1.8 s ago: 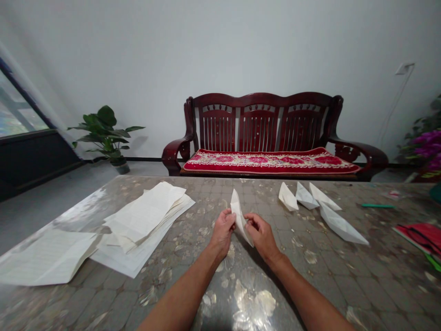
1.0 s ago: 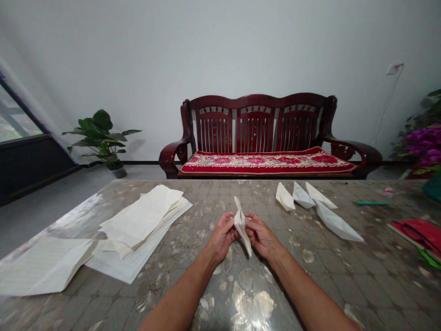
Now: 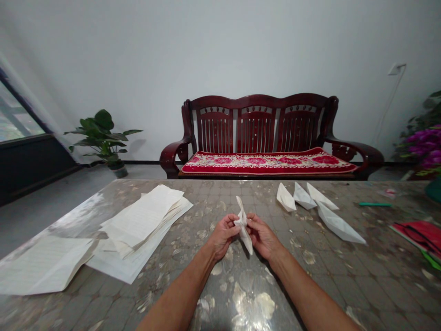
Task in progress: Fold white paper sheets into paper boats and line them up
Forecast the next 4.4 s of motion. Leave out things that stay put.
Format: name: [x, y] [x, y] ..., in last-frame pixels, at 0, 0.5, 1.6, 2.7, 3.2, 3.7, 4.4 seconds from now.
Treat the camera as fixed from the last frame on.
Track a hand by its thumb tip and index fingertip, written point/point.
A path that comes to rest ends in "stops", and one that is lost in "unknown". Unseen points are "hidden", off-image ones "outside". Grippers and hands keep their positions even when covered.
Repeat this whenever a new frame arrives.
left hand: [242, 229]/[238, 221] [237, 219]/[234, 221] [242, 220]/[237, 218] [239, 228]/[243, 222] [242, 228]/[242, 231] [247, 237]/[246, 239] [240, 232]/[246, 229]
right hand: [246, 221]/[247, 219] [241, 221]/[241, 217] [246, 223]/[245, 213] [258, 228]/[249, 227] [254, 226]/[252, 229] [258, 224]/[257, 227] [269, 232]/[258, 222]

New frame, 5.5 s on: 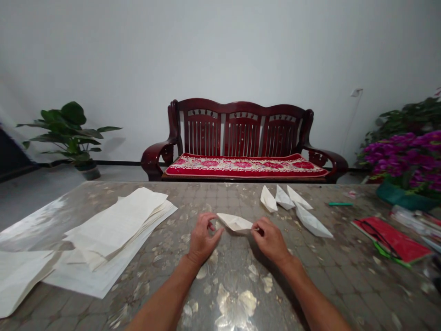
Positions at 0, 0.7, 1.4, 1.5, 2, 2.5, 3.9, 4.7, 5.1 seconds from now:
white paper boat: [236, 222] [294, 218] [289, 219] stops
white lined paper sheet: [118, 222] [118, 222] [118, 222] [118, 222] [118, 222] [118, 222] [112, 221] [142, 215] [210, 247]
left hand: [219, 227]/[216, 218] [219, 226]/[219, 221] [220, 227]/[222, 227] [220, 227]/[222, 227] [220, 227]/[222, 228] [220, 227]/[222, 228] [156, 207]/[148, 199] [173, 216]/[175, 209] [236, 268]/[239, 251]
right hand: [256, 229]/[253, 233] [307, 235]/[304, 233] [302, 237]/[300, 234] [302, 236]/[300, 233] [302, 235]/[300, 231] [301, 235]/[300, 229] [245, 255]/[238, 251] [242, 240]/[239, 235] [253, 235]/[246, 232]

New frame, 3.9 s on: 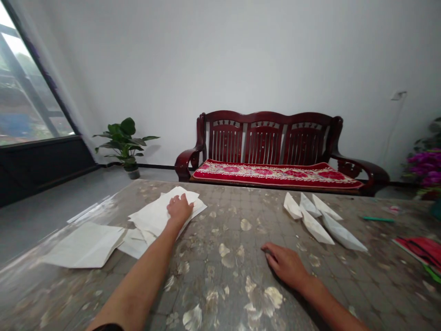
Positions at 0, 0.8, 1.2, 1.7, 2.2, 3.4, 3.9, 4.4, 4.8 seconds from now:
white lined paper sheet: [163, 210] [185, 207] [238, 241] [238, 242] [243, 225] [245, 231] stops
left hand: [191, 203]/[184, 195] [205, 211]/[206, 206] [260, 266]/[262, 251] [213, 241]/[206, 220] [217, 219]/[217, 219] [219, 238]/[219, 237] [218, 233]/[212, 239] [216, 231]/[215, 227] [224, 238]/[234, 233]
right hand: [269, 254]/[262, 250] [266, 240]/[262, 236] [277, 236]/[270, 234] [264, 239]/[265, 228] [268, 218]/[268, 218] [273, 237]/[276, 247] [275, 237]/[276, 242] [277, 237]/[278, 241] [274, 238]/[264, 231]

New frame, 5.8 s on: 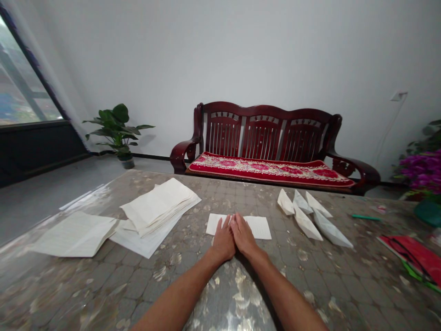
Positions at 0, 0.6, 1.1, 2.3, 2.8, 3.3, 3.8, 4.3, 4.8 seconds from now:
white lined paper sheet: [238, 226] [239, 226] [238, 226] [237, 229] [236, 228] [237, 227] [234, 232] [226, 239] [228, 250]
left hand: [240, 237]/[241, 221] [231, 229]/[230, 216] [220, 224]/[219, 213] [229, 233]/[236, 229] [235, 246]/[238, 237] [236, 250]/[239, 231] [222, 230]/[232, 226] [206, 234]/[209, 237] [215, 244]/[216, 241]
right hand: [232, 221]/[233, 213] [239, 227]/[243, 215] [254, 225]/[257, 214] [260, 255]/[249, 247] [258, 255]/[246, 245] [255, 244]/[249, 245] [235, 264]/[237, 270] [264, 238]/[248, 222] [245, 238]/[238, 236]

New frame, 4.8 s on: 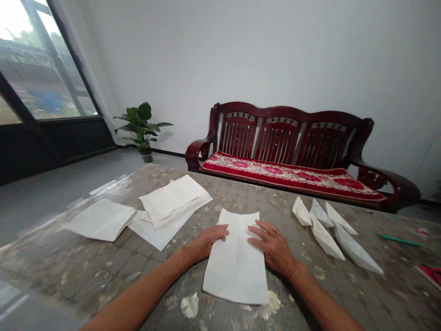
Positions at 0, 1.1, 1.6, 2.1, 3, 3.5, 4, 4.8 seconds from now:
white lined paper sheet: [237, 255] [243, 231] [244, 231] [243, 231] [243, 230] [244, 232] [239, 231] [242, 228]
left hand: [225, 246]/[226, 244] [220, 234]/[227, 221] [240, 239]/[240, 223] [239, 237]/[237, 220] [238, 234]/[242, 224] [239, 240]/[241, 224] [235, 232]/[235, 218] [232, 221]/[225, 205]
right hand: [256, 245]/[249, 241] [262, 242]/[263, 244] [263, 242]/[260, 224] [258, 243]/[252, 230] [259, 243]/[254, 230] [238, 226]/[240, 217] [243, 231]/[247, 218] [257, 230]/[260, 219]

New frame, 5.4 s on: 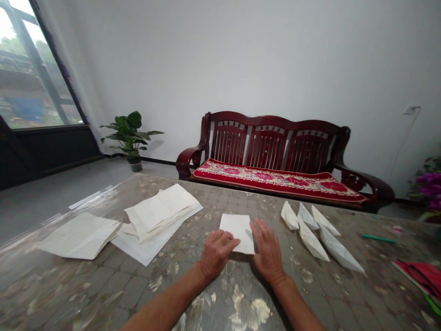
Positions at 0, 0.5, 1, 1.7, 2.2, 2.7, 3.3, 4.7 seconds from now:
left hand: [231, 244]/[239, 243] [225, 246]/[232, 235] [237, 247]/[235, 250] [231, 241]/[231, 244] [234, 244]/[231, 246] [237, 249]/[233, 251] [236, 248]/[232, 250] [235, 252]/[244, 251]
right hand: [254, 245]/[250, 224] [258, 252]/[244, 245] [254, 256]/[247, 251] [252, 244]/[253, 253] [250, 242]/[252, 248] [254, 244]/[254, 252] [254, 244]/[254, 250] [257, 240]/[262, 238]

